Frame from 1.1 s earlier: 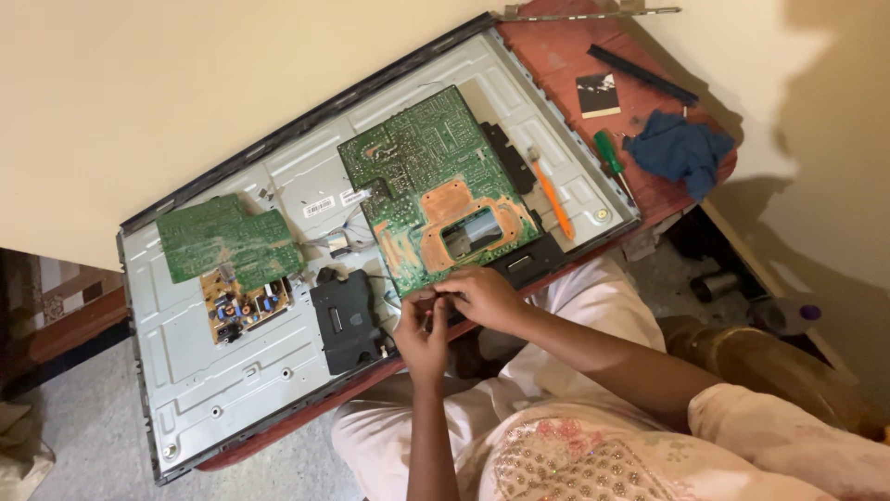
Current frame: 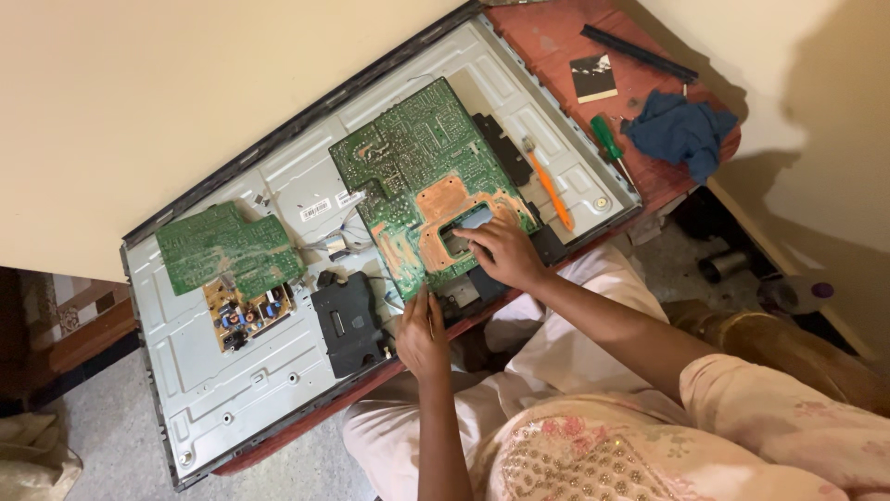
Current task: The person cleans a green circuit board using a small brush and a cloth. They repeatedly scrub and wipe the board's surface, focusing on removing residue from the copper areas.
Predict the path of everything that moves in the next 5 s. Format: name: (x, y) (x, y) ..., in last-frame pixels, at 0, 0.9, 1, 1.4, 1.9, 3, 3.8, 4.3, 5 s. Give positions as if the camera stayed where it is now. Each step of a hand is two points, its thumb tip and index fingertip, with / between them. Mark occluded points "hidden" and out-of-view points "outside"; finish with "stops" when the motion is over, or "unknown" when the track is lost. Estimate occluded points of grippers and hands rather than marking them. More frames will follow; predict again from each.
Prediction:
orange toothbrush: (548, 185) (548, 185) (548, 185) (548, 185) (548, 185) (545, 183) (411, 274) (414, 265) (471, 198)
left hand: (431, 296)/(422, 283) (433, 297)/(427, 283) (440, 301)/(432, 286) (435, 297)/(428, 286) (408, 245)/(405, 241) (381, 308)/(409, 308) (410, 301)/(435, 297) stops
right hand: (472, 245)/(457, 230) (471, 245)/(457, 232) (471, 244)/(457, 230) (472, 245)/(456, 233) (471, 247)/(457, 236) (557, 200)/(549, 174) (435, 283)/(418, 268) (445, 276)/(413, 262) (483, 223)/(470, 202)

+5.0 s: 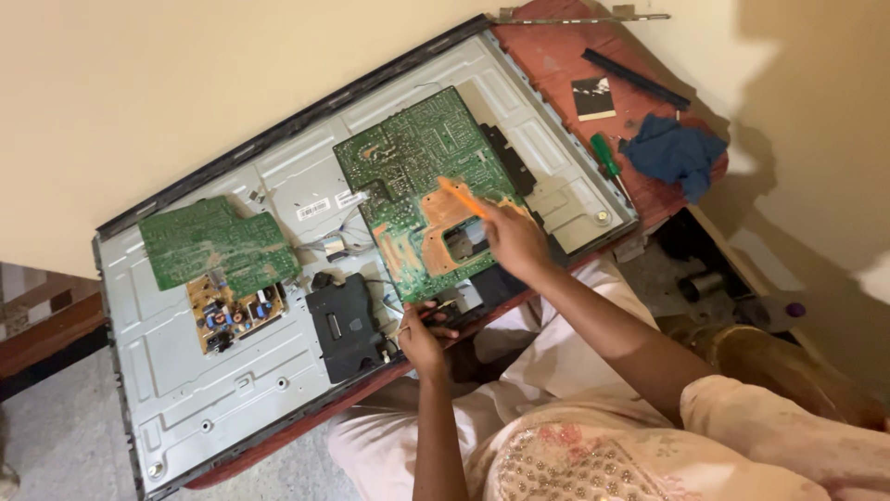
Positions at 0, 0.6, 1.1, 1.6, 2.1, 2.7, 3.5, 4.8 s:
orange toothbrush: (474, 206) (487, 228) (470, 251) (471, 255) (525, 177) (555, 204) stops
left hand: (405, 308)/(431, 307) (403, 307)/(428, 304) (403, 308)/(427, 306) (401, 307)/(426, 307) (398, 307)/(423, 306) (425, 294)/(448, 293) (399, 289)/(380, 280) (408, 284)/(385, 272)
right hand: (484, 231)/(471, 210) (499, 245)/(475, 222) (487, 264)/(474, 248) (496, 264)/(481, 253) (543, 204)/(534, 179) (453, 312)/(428, 287) (456, 264)/(425, 265) (452, 270)/(429, 263)

